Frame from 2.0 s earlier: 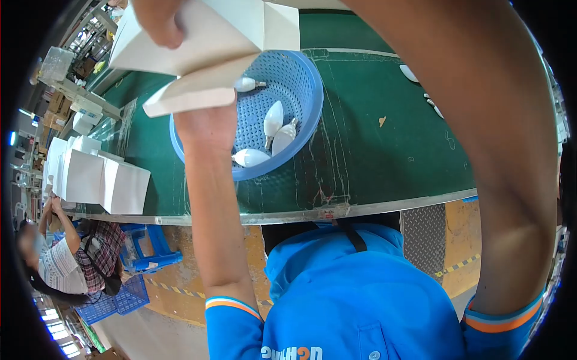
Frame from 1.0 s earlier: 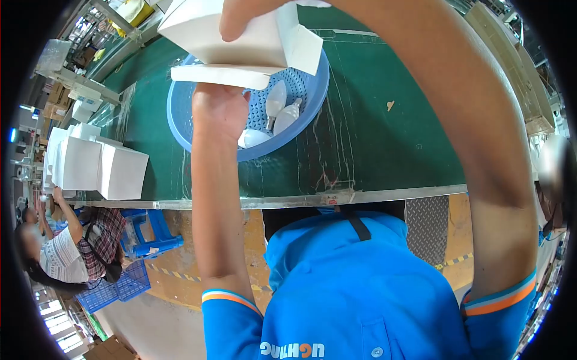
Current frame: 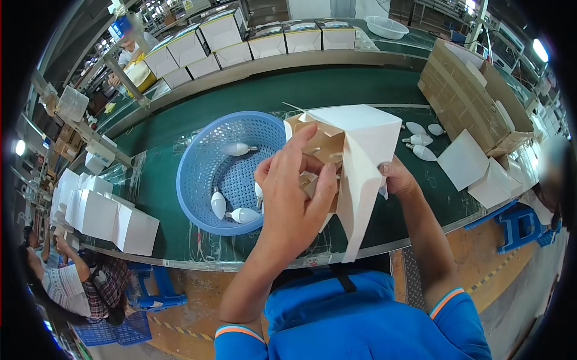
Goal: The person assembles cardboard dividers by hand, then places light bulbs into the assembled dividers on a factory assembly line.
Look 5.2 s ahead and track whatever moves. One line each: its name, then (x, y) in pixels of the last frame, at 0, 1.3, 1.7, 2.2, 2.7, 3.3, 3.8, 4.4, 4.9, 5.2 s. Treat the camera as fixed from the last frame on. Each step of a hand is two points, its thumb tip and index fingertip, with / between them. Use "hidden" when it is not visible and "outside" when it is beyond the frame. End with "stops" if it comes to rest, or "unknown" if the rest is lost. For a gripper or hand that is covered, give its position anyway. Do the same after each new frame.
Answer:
white cardboard box with six compartments: (347, 157) (237, 136) (213, 144) (191, 149) (196, 157) (193, 141) (199, 143) (198, 148) (327, 127) (392, 179)
crumpled white cloth: (383, 188) hidden hidden hidden hidden hidden hidden hidden (372, 171) (396, 180)
left hand: (329, 174)/(310, 128) (232, 173)/(242, 157) (209, 175)/(216, 161) (187, 166)/(200, 153) (181, 165)/(203, 156) (190, 158)/(199, 145) (181, 160)/(201, 147) (183, 160)/(202, 143) (237, 227)/(204, 144) (340, 253)/(278, 196)
right hand: (379, 170)/(354, 141) (270, 145)/(219, 89) (242, 138)/(187, 99) (205, 122)/(177, 91) (207, 131)/(184, 98) (213, 108)/(197, 85) (200, 95)/(193, 79) (196, 107)/(165, 75) (361, 148)/(336, 127) (394, 222)/(381, 191)

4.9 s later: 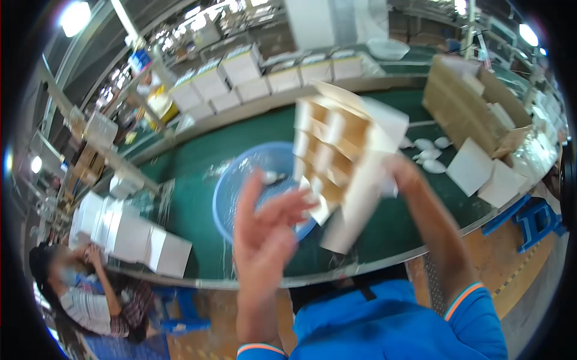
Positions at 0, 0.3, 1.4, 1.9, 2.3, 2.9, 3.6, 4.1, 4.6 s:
white cardboard box with six compartments: (347, 153) (405, 191) (441, 151) (498, 65) (499, 69) (486, 99) (491, 94) (478, 84) (478, 84)
crumpled white cloth: (388, 187) (408, 192) (475, 211) (534, 116) (524, 95) (501, 108) (494, 109) (489, 110) hidden
left hand: (292, 231)/(258, 171) (366, 257)/(312, 213) (411, 176)/(406, 154) (417, 209)/(412, 176) (424, 220)/(422, 192) stops
right hand: (377, 168)/(354, 153) (409, 229)/(396, 204) (463, 175)/(450, 172) (521, 76)/(519, 73) (513, 67)/(513, 64) (491, 96)/(491, 92) (481, 110)/(483, 103) (478, 101)/(473, 96) (482, 72)/(479, 67)

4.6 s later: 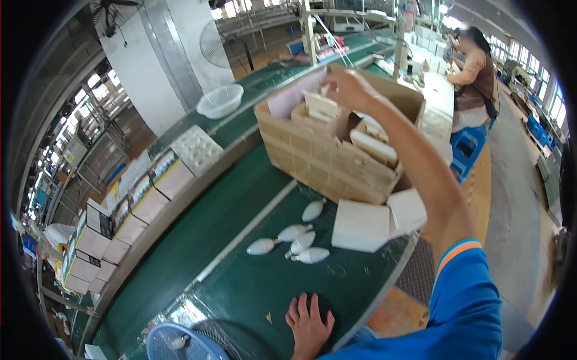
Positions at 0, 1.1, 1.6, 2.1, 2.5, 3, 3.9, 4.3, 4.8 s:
white cardboard box with six compartments: (362, 226) (328, 317) (274, 358) (276, 355) (286, 354) (278, 352) (278, 350) (286, 339) (275, 355)
crumpled white cloth: hidden hidden hidden hidden (315, 328) (323, 345) (294, 350) (289, 342) (283, 330)
left hand: (329, 313)/(315, 295) outside/(269, 353) outside outside/(245, 331) outside/(242, 353) outside/(246, 345) outside/(246, 348) outside/(251, 349) outside/(285, 359)
right hand: (328, 94)/(322, 86) (359, 314)/(317, 309) (288, 357)/(269, 345) outside/(300, 341) (314, 339)/(287, 321) outside/(271, 358) outside/(254, 356) (251, 347)/(222, 341) (261, 353)/(242, 357)

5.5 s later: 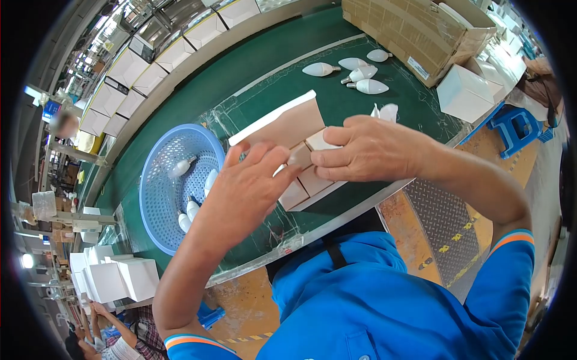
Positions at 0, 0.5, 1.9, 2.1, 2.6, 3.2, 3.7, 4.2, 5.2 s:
white cardboard box with six compartments: (303, 167) (315, 165) (300, 161) (302, 158) (307, 164) (307, 165) (309, 164) (307, 166) (305, 176)
crumpled white cloth: (386, 112) hidden hidden hidden (406, 118) (384, 96) (377, 100) (353, 96) (316, 106)
left hand: (271, 192)/(291, 172) (293, 212)/(297, 198) (300, 215)/(255, 183) (286, 214)/(249, 154) (314, 209)/(264, 138) (307, 218)/(253, 141) (313, 195)/(257, 147) (314, 194)/(257, 150) (318, 194)/(253, 154)
right hand: (342, 168)/(325, 167) (346, 137)/(320, 116) (355, 156)/(336, 152) (351, 159)/(335, 151) (342, 144)/(325, 127) (335, 140)/(331, 134) (327, 141)/(322, 136) (308, 149)/(300, 140) (279, 161)/(277, 156)

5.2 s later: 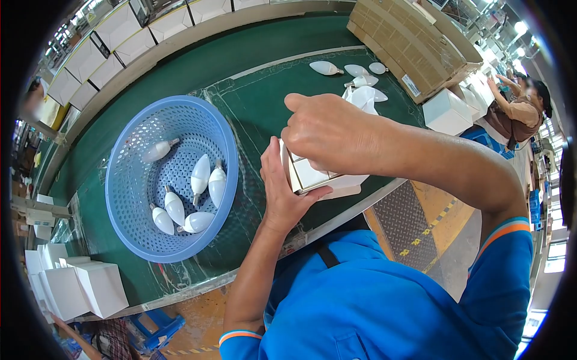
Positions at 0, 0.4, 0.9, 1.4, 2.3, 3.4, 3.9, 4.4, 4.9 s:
white cardboard box with six compartments: (323, 169) (323, 168) (332, 155) (330, 154) (329, 155) (332, 154) (329, 150) stops
crumpled white cloth: (362, 99) (359, 93) (437, 130) (427, 119) (414, 124) (403, 126) (390, 129) (386, 127) (379, 128)
left hand: (329, 189)/(272, 138) (328, 189)/(272, 139) (329, 191)/(277, 142) (329, 191)/(271, 142) (330, 191)/(280, 142) (333, 190)/(287, 142) stops
right hand: (310, 148)/(309, 142) (305, 145)/(307, 137) (381, 160)/(367, 153) (374, 151)/(374, 145) (357, 165)/(356, 160) (341, 180)/(335, 170) (332, 180)/(331, 170) (328, 181)/(326, 169) (325, 179)/(324, 167)

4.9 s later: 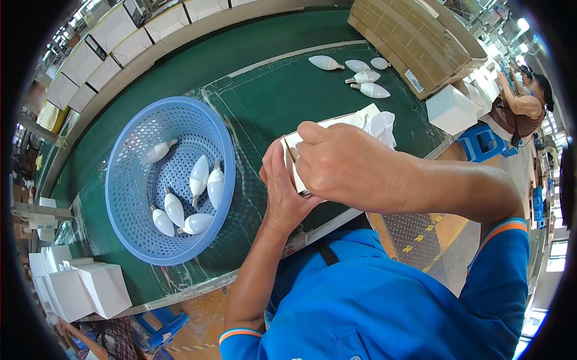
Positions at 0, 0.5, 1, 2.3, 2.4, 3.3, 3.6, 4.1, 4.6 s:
white cardboard box with six compartments: (325, 151) (328, 157) (332, 156) (333, 155) (335, 155) (330, 155) (333, 153) (329, 158) (320, 164)
crumpled white cloth: (380, 128) (417, 110) (401, 119) (414, 91) (417, 87) (419, 120) (423, 111) (413, 115) (398, 117)
left hand: (331, 189)/(282, 141) (330, 189)/(287, 144) (333, 191)/(283, 146) (318, 192)/(290, 150) (319, 192)/(291, 152) (322, 194)/(296, 151) (322, 194)/(295, 152) (319, 198)/(282, 158) (306, 187)/(272, 152)
right hand: (324, 181)/(323, 169) (343, 167)/(329, 158) (331, 166)/(321, 152) (364, 127)/(354, 115) (361, 121)/(355, 115) (368, 152)/(360, 149) (373, 143)/(363, 140) (366, 143)/(367, 139) (348, 138)/(355, 133)

